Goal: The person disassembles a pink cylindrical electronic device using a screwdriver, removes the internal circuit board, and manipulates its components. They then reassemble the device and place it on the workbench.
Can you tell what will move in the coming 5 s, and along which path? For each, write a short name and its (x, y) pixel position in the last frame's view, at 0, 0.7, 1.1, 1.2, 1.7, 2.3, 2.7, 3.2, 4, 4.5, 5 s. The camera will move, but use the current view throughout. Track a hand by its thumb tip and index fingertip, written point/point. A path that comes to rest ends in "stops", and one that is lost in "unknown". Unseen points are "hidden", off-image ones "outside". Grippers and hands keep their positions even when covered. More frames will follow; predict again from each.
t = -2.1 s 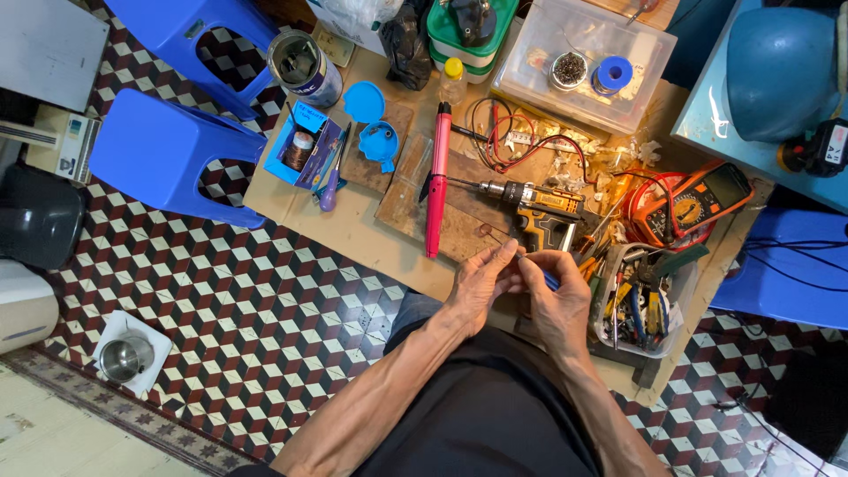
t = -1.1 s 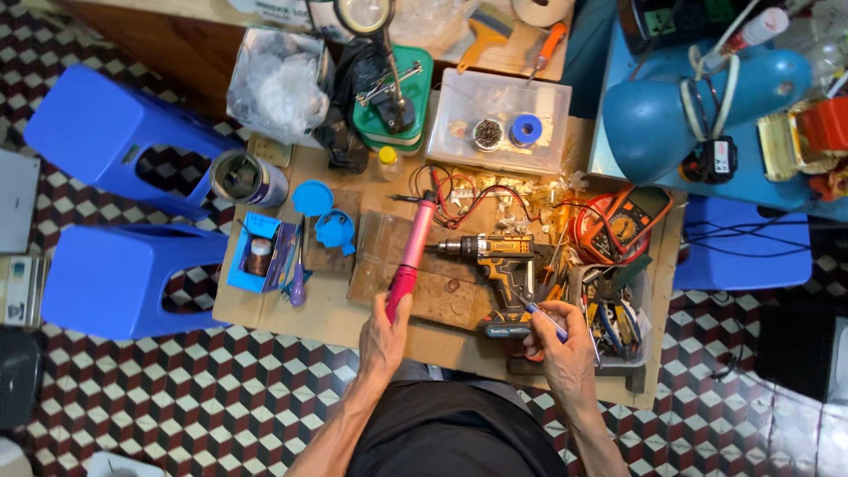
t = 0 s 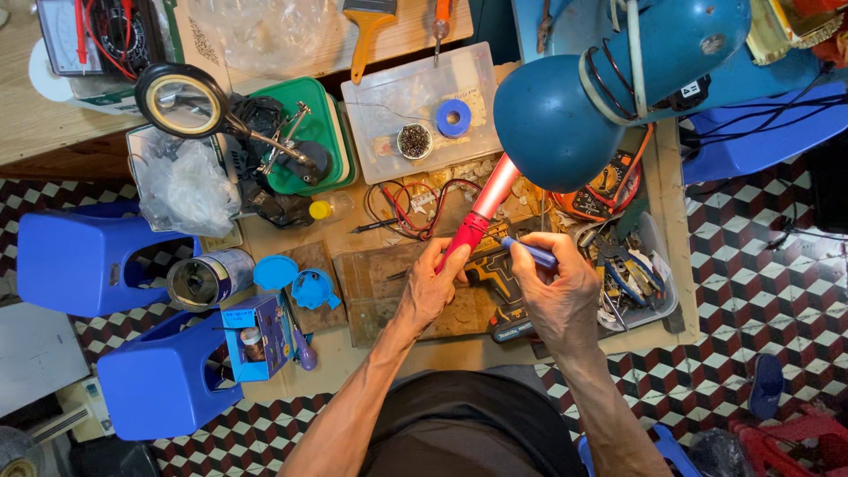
pink hair curling iron: (477, 220) (469, 237) (457, 258) (449, 268) (423, 275) (408, 296) (402, 315) stops
small blue screwdriver: (519, 248) (512, 265) (494, 277) (484, 288) (473, 290) (458, 308) (437, 325) (440, 315) stops
left hand: (465, 250)/(464, 247) (465, 274)/(450, 261) (452, 294)/(440, 283) (444, 303)/(431, 292) (428, 308)/(410, 296) (415, 325)/(397, 310) (405, 344)/(387, 328) (405, 343)/(388, 322) stops
right hand: (514, 247)/(525, 241) (512, 256)/(507, 263) (491, 283)/(493, 275) (479, 298)/(478, 283) (464, 298)/(467, 267) (438, 316)/(448, 308) (425, 334)/(432, 332) (433, 326)/(439, 325) (426, 327)/(436, 319) (426, 324)/(441, 325) (436, 326)/(438, 321)

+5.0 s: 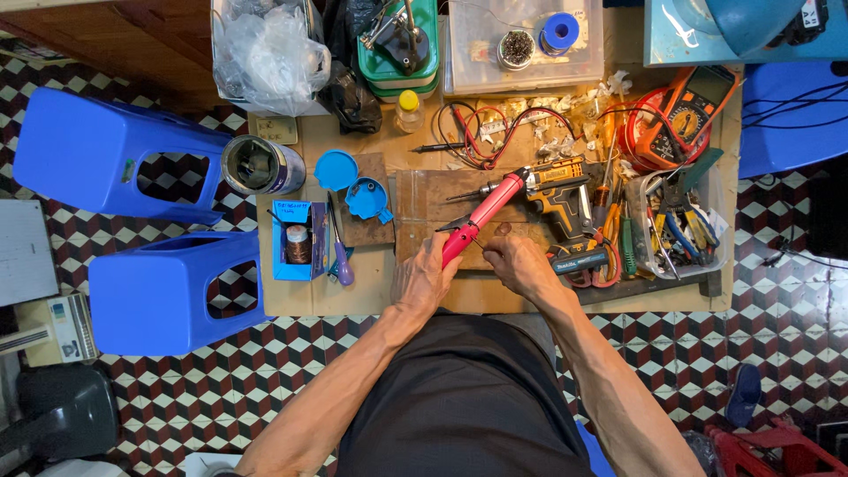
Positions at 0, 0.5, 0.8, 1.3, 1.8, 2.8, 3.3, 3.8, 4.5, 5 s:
pink hair curling iron: (472, 224) (471, 226) (469, 226) (423, 215) (411, 236) (405, 272) (404, 265) (518, 184) (567, 134) (557, 130)
small blue screwdriver: (486, 250) (487, 243) (482, 271) (482, 271) (453, 256) (487, 235) (456, 171) (619, 210) (652, 149) (633, 143)
left hand: (459, 260)/(447, 239) (461, 261)/(447, 247) (463, 260)/(447, 250) (423, 241)/(411, 242) (405, 263)/(402, 262) (396, 299)/(386, 299) (398, 285)/(402, 283) (508, 201)/(507, 200) (565, 139)/(550, 141) (556, 136)/(533, 141)
right hand: (488, 254)/(487, 253) (482, 240)/(489, 234) (508, 230)/(500, 231) (448, 272)/(459, 273) (442, 257)/(447, 261) (480, 242)/(486, 231) (444, 176)/(456, 168) (618, 214)/(616, 203) (652, 153)/(645, 154) (634, 148)/(625, 146)

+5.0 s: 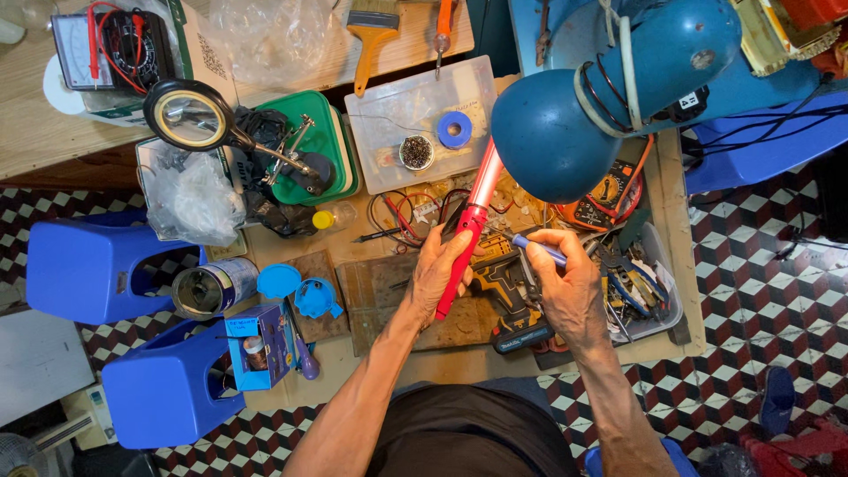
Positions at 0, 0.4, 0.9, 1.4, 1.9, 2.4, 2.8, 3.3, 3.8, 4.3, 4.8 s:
pink hair curling iron: (473, 220) (475, 221) (470, 224) (463, 229) (455, 232) (421, 281) (403, 311) stops
small blue screwdriver: (530, 245) (531, 243) (526, 244) (520, 246) (507, 252) (453, 306) (434, 335) (433, 341) (432, 339) (432, 336) (437, 326)
left hand: (465, 235)/(458, 226) (468, 239)/(461, 221) (464, 241)/(451, 225) (459, 246)/(447, 232) (450, 252)/(436, 236) (414, 304)/(404, 290) (398, 333)/(388, 320) (401, 337)/(391, 320) stops
right hand: (533, 248)/(530, 240) (548, 234)/(537, 239) (534, 240)/(538, 232) (521, 252)/(535, 223) (508, 257)/(518, 226) (457, 313)/(455, 303) (433, 343)/(436, 329) (427, 345)/(431, 333) (430, 340)/(431, 334) (433, 339)/(434, 334) (416, 323)/(419, 320)

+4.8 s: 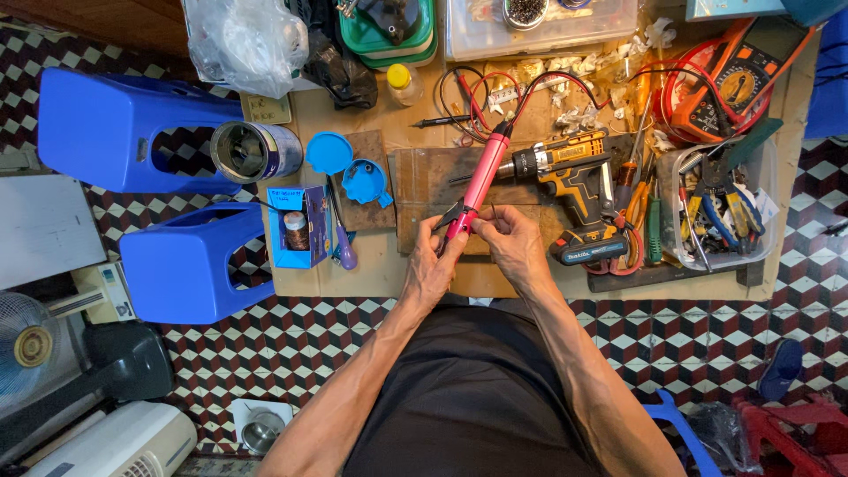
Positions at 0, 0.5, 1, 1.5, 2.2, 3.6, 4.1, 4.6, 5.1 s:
pink hair curling iron: (469, 211) (466, 210) (473, 206) (475, 201) (475, 215) (448, 220) (455, 219) (453, 200) (444, 214)
small blue screwdriver: (500, 227) (500, 221) (503, 220) (510, 224) (566, 245) (506, 260) (499, 262) (478, 254) (478, 253)
left hand: (464, 236)/(447, 220) (461, 234)/(441, 217) (473, 228)/(449, 211) (473, 225)/(449, 209) (472, 234)/(455, 221) (440, 241)/(449, 248) (454, 256)/(453, 218) (466, 204)/(455, 199) (440, 212)/(444, 193)
right hand: (476, 221)/(477, 220) (477, 223)/(478, 220) (482, 217)/(481, 213) (492, 213)/(494, 201) (581, 198)/(573, 181) (504, 273)/(508, 246) (487, 263)/(487, 251) (475, 263)/(481, 251) (470, 258)/(477, 238)

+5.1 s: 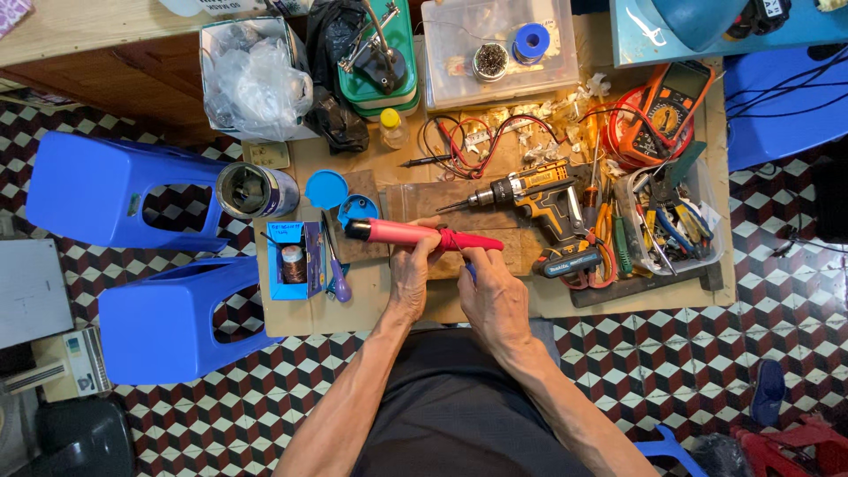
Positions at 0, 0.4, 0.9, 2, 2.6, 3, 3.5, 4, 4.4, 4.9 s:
pink hair curling iron: (435, 237) (435, 236) (433, 238) (436, 258) stops
left hand: (431, 234)/(433, 219) (425, 236)/(422, 225) (428, 235)/(428, 221) (443, 266)/(436, 249) (450, 272)/(445, 252) (452, 272)/(445, 253) (451, 273)/(443, 254) (449, 272)/(442, 254) (448, 271)/(442, 252) (448, 265)/(440, 248)
right hand: (462, 271)/(467, 252) (468, 254)/(453, 265) (463, 254)/(474, 246) (460, 263)/(468, 258) (468, 267)/(476, 262) (466, 267)/(470, 264) (466, 266)/(474, 265) (462, 270)/(473, 266) (463, 271)/(471, 271) (467, 252)/(467, 249)

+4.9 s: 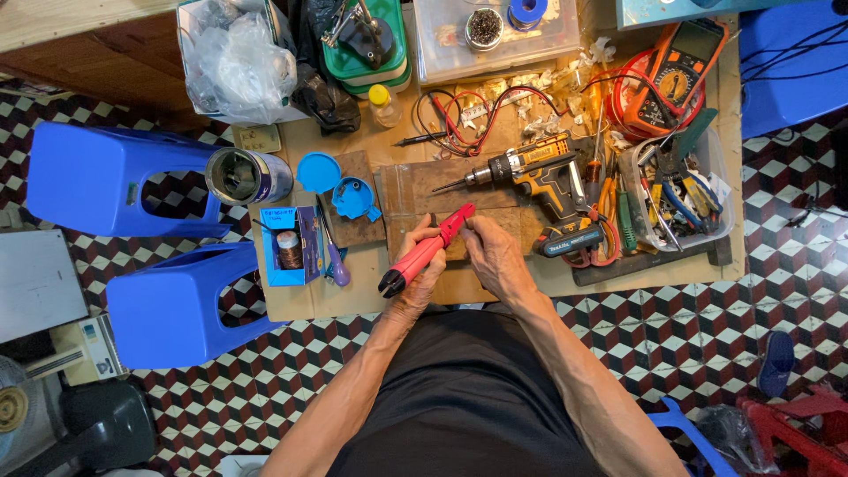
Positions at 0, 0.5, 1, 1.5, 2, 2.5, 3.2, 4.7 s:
pink hair curling iron: (436, 241) (432, 237) (427, 231) (418, 232) (418, 227) (420, 224) (429, 225) (425, 229)
left hand: (445, 247)/(437, 229) (441, 244)/(435, 227) (433, 236)/(426, 218) (417, 231)/(412, 216) (419, 229)/(414, 214) (421, 227)/(416, 212) (429, 229)/(423, 215) (426, 227)/(425, 218)
right hand: (464, 233)/(464, 230) (451, 238)/(452, 223) (448, 229)/(447, 220) (437, 224)/(440, 221) (439, 221)/(439, 218) (442, 216)/(445, 215) (450, 223)/(455, 218) (444, 220)/(448, 221)

